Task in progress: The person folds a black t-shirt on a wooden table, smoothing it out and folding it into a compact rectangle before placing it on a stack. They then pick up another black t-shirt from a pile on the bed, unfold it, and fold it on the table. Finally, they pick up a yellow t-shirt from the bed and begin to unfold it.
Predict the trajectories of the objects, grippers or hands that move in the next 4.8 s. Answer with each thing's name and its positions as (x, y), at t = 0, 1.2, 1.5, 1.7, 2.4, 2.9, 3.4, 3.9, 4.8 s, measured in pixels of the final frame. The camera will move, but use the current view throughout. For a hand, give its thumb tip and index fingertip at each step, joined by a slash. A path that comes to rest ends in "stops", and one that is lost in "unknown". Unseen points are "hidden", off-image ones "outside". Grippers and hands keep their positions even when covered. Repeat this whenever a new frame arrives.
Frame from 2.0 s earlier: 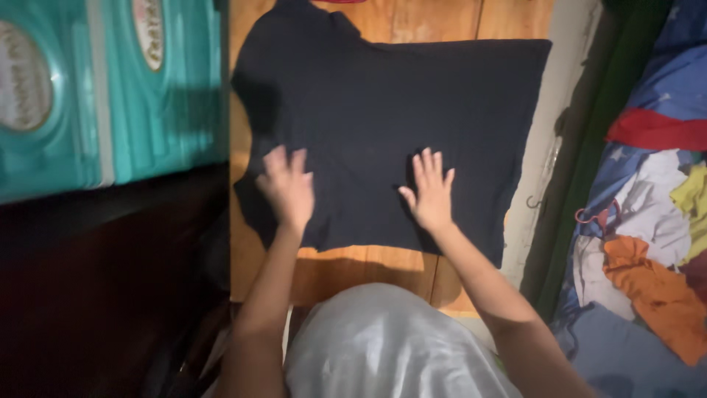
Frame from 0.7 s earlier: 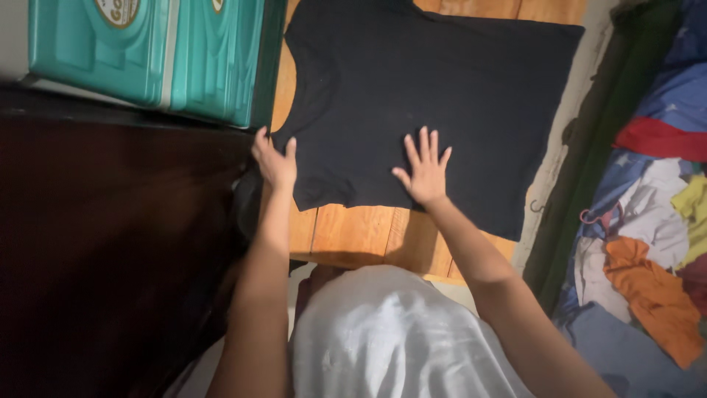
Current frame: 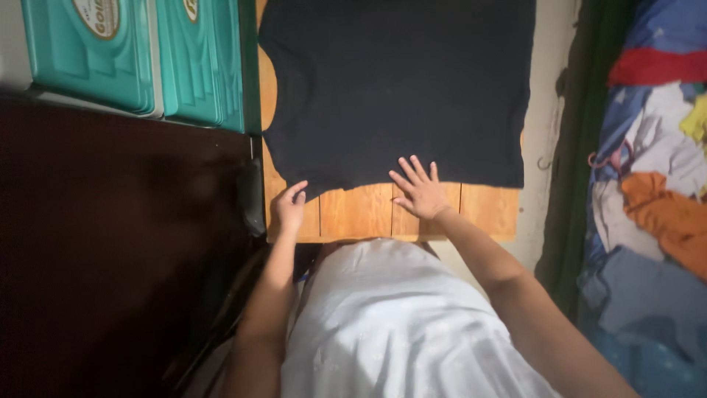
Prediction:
black t-shirt with blue lettering: (398, 88) (395, 97) (393, 97) (393, 97) (395, 96) (393, 97) (397, 80) (397, 86) (399, 106)
left hand: (304, 192)/(305, 180) (299, 196)/(294, 195) (301, 187)/(293, 189) (300, 188)/(295, 192) (313, 199)/(295, 195) (300, 202)/(292, 219) (284, 121)/(284, 117) (279, 135)/(269, 136) (400, 188)/(410, 171)
right hand: (393, 201)/(392, 172) (358, 199)/(348, 186) (360, 201)/(346, 188) (361, 201)/(346, 188) (434, 184)/(430, 175) (499, 184)/(494, 178) (512, 125)/(518, 121) (520, 129)/(522, 137) (502, 180)/(511, 182)

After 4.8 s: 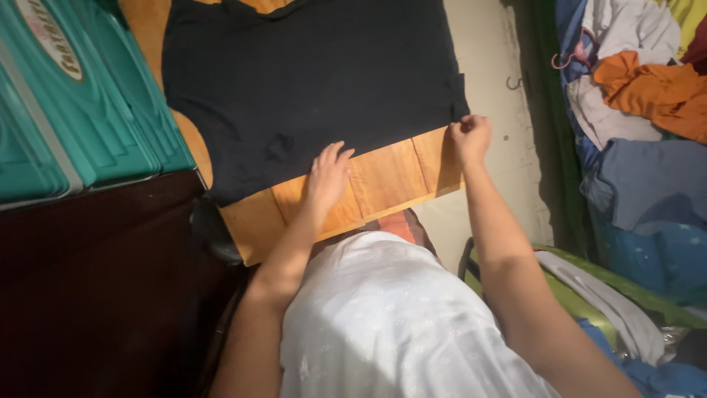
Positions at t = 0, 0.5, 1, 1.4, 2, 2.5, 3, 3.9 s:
left hand: (348, 169)/(351, 149) (364, 181)/(360, 148) (421, 157)/(417, 124) (424, 161)/(420, 126) (424, 162)/(421, 127) (393, 166)/(380, 136) (233, 196)/(213, 196) (230, 56)/(207, 29)
right hand: (454, 124)/(463, 122) (485, 114)/(492, 111) (455, 122)/(465, 120) (480, 111)/(480, 107) (456, 115)/(451, 93) (433, 142)/(429, 109) (385, 139)/(383, 113) (411, 5)/outside

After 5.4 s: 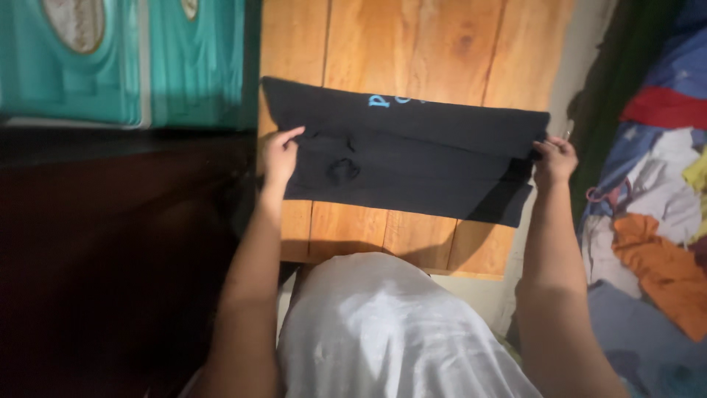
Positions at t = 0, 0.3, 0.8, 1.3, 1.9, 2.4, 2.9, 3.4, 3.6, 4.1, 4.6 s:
black t-shirt with blue lettering: (403, 155) (407, 157) (402, 155) (402, 148) (401, 141) (395, 138) (397, 136) (398, 140) (397, 143) (397, 147) (404, 145)
left hand: (291, 142)/(299, 127) (298, 139)/(297, 130) (290, 112)/(285, 99) (288, 91)/(278, 69) (281, 108)/(282, 91) (300, 135)/(303, 126) (294, 82)/(280, 58) (292, 141)/(285, 134) (289, 145)/(285, 139) (296, 166)/(286, 150) (292, 167)/(287, 159)
right hand: (536, 138)/(551, 133) (533, 142)/(549, 133) (524, 138)/(538, 115) (531, 138)/(543, 113) (513, 122)/(526, 104) (351, 137)/(349, 126) (370, 104)/(377, 101) (353, 158)/(355, 148) (355, 156)/(358, 152) (364, 182)/(363, 166) (454, 186)/(456, 173)

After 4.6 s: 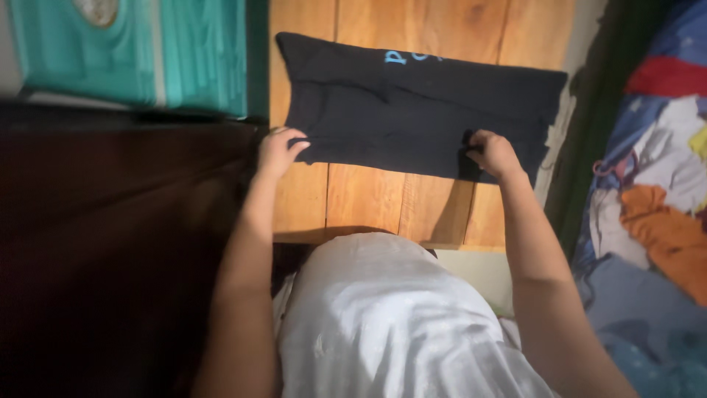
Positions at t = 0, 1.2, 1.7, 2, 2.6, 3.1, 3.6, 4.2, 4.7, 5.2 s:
black t-shirt with blue lettering: (420, 116) (428, 112) (425, 112) (426, 115) (422, 122) (421, 125) (427, 121) (392, 115) (396, 115) (399, 117)
left hand: (308, 145)/(302, 136) (300, 139)/(300, 105) (429, 190)/(445, 158) (451, 189)/(463, 159) (472, 210)/(487, 181) (462, 197)/(471, 173) (427, 143)/(430, 123) (428, 106)/(437, 79) (419, 114)/(430, 78) (422, 117)/(434, 89)
right hand: (471, 157)/(472, 144) (528, 154)/(536, 154) (518, 177)/(542, 165) (537, 136)/(555, 137) (544, 133)/(543, 142) (553, 129)/(532, 144) (561, 120)/(553, 114) (408, 149)/(430, 112) (449, 105)/(470, 81) (451, 134)/(481, 113)

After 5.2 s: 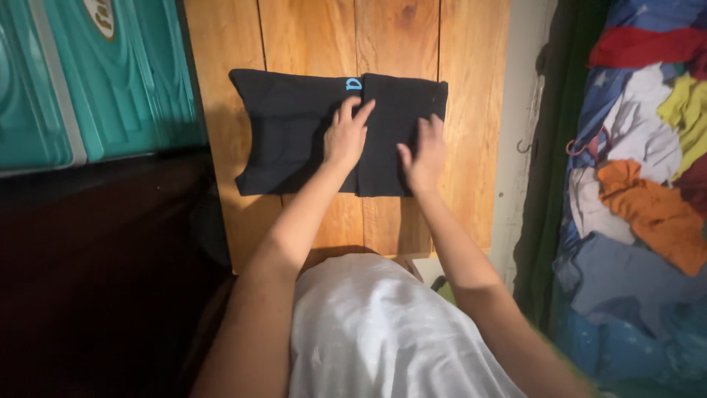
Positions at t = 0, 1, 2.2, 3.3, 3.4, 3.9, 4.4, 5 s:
black t-shirt with blue lettering: (342, 135) (327, 151) (336, 155) (392, 160) (393, 158) (393, 161) (416, 211) (556, 315)
left hand: (366, 133)/(372, 103) (281, 141)/(294, 128) (352, 117)/(354, 92) (341, 167)/(332, 162) (341, 166)/(333, 162) (346, 160)/(334, 152) (382, 193)/(384, 190) (522, 271)/(516, 264)
right hand: (400, 146)/(425, 121) (315, 166)/(335, 116) (383, 186)/(387, 167) (424, 190)/(431, 196) (426, 189)/(431, 195) (420, 182)/(437, 187) (450, 227)/(441, 221) (591, 342)/(584, 325)

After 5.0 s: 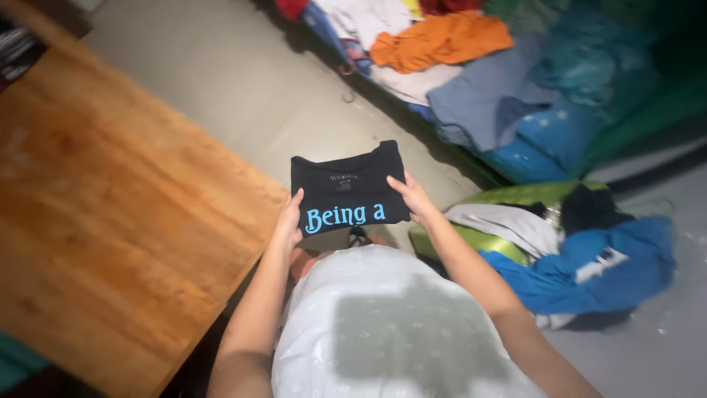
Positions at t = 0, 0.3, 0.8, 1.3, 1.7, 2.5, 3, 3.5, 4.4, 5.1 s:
black t-shirt with blue lettering: (348, 191) (371, 173) (355, 111) (307, 49) (275, 44) outside outside stops
left hand: (301, 191)/(307, 188) (327, 162)/(332, 158) (308, 101)/(312, 99) (258, 44)/(255, 43) (242, 61)/(243, 61) outside outside outside outside outside
right hand: (389, 180)/(386, 173) (420, 162)/(415, 153) (401, 71)/(396, 61) outside outside outside outside outside outside (418, 22)/(425, 19)

